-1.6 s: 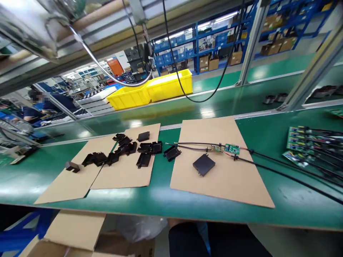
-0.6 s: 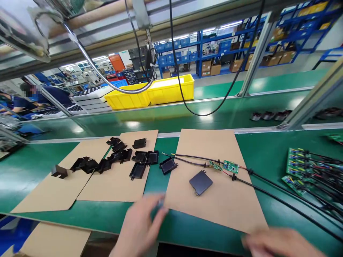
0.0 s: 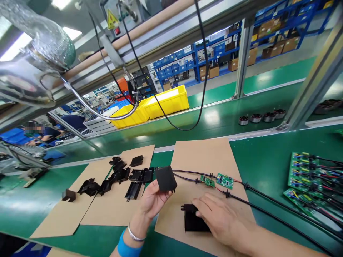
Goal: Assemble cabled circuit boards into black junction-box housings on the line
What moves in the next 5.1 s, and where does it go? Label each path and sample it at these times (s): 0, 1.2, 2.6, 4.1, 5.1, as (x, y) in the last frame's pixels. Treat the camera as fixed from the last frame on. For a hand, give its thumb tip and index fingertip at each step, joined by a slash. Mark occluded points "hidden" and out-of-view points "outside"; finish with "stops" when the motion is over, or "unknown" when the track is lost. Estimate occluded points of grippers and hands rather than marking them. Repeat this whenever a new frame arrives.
black junction-box housing: (166, 179) hidden (187, 191) (190, 187) (187, 184)
green circuit board with cables: (207, 181) (187, 187) (185, 188) (188, 185) (186, 182)
left hand: (164, 179)/(170, 180) (188, 187)/(189, 187) (181, 199)/(186, 187) (180, 195)/(184, 197) (182, 204)/(193, 203)
right hand: (200, 208)/(193, 205) (196, 186)/(190, 184) (195, 189)/(191, 192) (188, 187)/(190, 182) (205, 194)/(205, 198)

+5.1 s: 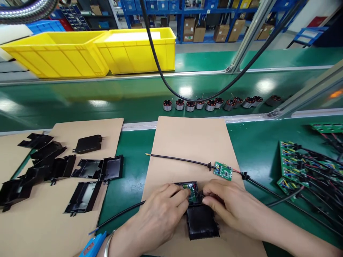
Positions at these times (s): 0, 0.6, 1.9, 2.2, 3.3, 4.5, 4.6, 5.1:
black junction-box housing: (190, 193) (184, 191) (179, 134) (165, 84) (137, 112) stops
black junction-box housing: (202, 221) (202, 221) (202, 221) (201, 223) (199, 231) (185, 217) stops
green circuit board with cables: (190, 192) (185, 188) (179, 134) (165, 84) (137, 112) stops
green circuit board with cables: (223, 171) (223, 171) (223, 171) (223, 171) hidden (183, 215) stops
left hand: (173, 210)/(188, 206) (179, 211)/(188, 206) (152, 144)/(156, 136) (154, 93)/(151, 89) (194, 214)/(196, 206) (173, 233)/(187, 206) (174, 232)/(187, 207) (172, 228)/(178, 232)
right hand: (208, 197)/(210, 204) (209, 193)/(206, 202) (205, 124)/(204, 122) (218, 81)/(216, 81) (211, 215)/(195, 203) (193, 216)/(193, 220) (192, 217)/(195, 222) (194, 217)/(196, 224)

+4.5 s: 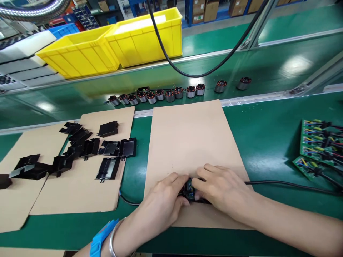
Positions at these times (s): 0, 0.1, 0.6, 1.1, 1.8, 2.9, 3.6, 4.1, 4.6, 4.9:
black junction-box housing: (192, 191) (191, 191) (193, 191) (192, 191) (197, 192) (202, 189) (203, 189) (201, 189) (199, 194) (196, 191)
green circuit board with cables: (190, 188) (189, 189) (190, 188) (190, 189) (197, 191) (201, 187) (201, 185) (201, 186) (198, 192) (196, 191)
left hand: (180, 197)/(192, 178) (181, 198)/(192, 179) (178, 193)/(184, 197) (174, 197)/(180, 183) (178, 194)/(187, 188) (188, 202)/(200, 196) (190, 206)/(205, 196) (195, 206)/(213, 198) (188, 207)/(195, 175) (193, 203)/(193, 176)
right hand: (198, 187)/(198, 190) (197, 187)/(200, 191) (199, 188)/(200, 193) (199, 189)/(200, 195) (193, 204)/(198, 181) (224, 191)/(220, 200) (222, 194)/(219, 194) (221, 188)/(220, 195) (226, 192)/(219, 180) (234, 183)/(227, 176)

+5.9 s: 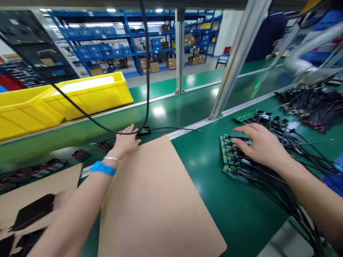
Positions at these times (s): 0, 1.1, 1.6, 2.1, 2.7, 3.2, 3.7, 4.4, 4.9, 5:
black junction-box housing: (144, 131) (27, 181) stops
green circuit board with cables: (144, 131) (27, 181) stops
panel of cabled circuit boards: (230, 150) (155, 182) (142, 175) (154, 124) (131, 109) outside (178, 226) (183, 237) (193, 244) (184, 239)
left hand: (141, 139)/(139, 129) (128, 247)/(157, 227) unknown
right hand: (237, 140)/(236, 134) (226, 211)/(207, 169) (183, 227)/(151, 195) (147, 175)/(150, 173) (155, 168)/(157, 165) unknown

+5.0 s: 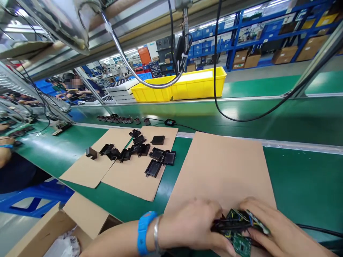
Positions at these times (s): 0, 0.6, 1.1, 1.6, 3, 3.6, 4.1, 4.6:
panel of cabled circuit boards: (241, 228) (237, 212) (236, 213) (241, 218) (238, 233) stops
green circuit board with cables: hidden hidden hidden hidden (234, 186) (222, 187) (225, 188) (226, 190)
black junction-box housing: (169, 158) (163, 150) (213, 166) (238, 189) (238, 189) (222, 189) (226, 189) (227, 189)
black junction-box housing: (157, 154) (172, 162) (191, 173) (217, 162) (224, 168) stops
left hand: (225, 232)/(215, 205) (166, 148)/(162, 149) (202, 170)/(199, 167) (213, 155)/(214, 157) (235, 187)/(228, 188) (217, 195)/(225, 179) (216, 195)/(221, 182) (216, 195)/(222, 182)
right hand: (249, 224)/(238, 218) (239, 203)/(228, 194) (243, 206)/(234, 201) (250, 212)/(235, 202) (254, 187)/(258, 195) (232, 193)/(227, 191) (236, 193)/(228, 191) (233, 192)/(229, 190)

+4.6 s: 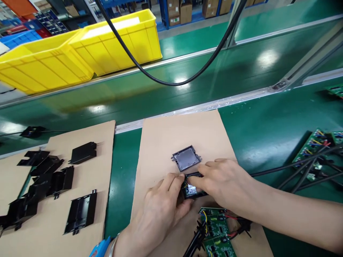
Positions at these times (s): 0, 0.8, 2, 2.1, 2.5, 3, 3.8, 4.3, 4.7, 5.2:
black junction-box housing: (194, 186) (192, 186) (192, 187) (192, 187) (189, 191) (191, 190) (196, 184) (194, 183) (196, 183) (192, 183)
left hand: (185, 198)/(186, 179) (175, 191)/(180, 194) (170, 193)/(173, 197) (169, 196)/(173, 199) (174, 192)/(176, 195) (169, 194)/(179, 193) (188, 199)/(197, 192) (183, 201)/(198, 191) (185, 206)/(198, 196) (188, 202)/(201, 179)
right hand: (200, 183)/(196, 184) (197, 181)/(196, 186) (196, 181)/(194, 185) (196, 180)/(195, 186) (196, 189)/(192, 192) (205, 192)/(192, 186) (217, 184)/(205, 173) (218, 176)/(208, 185) (213, 176)/(210, 183) (211, 175)/(209, 183)

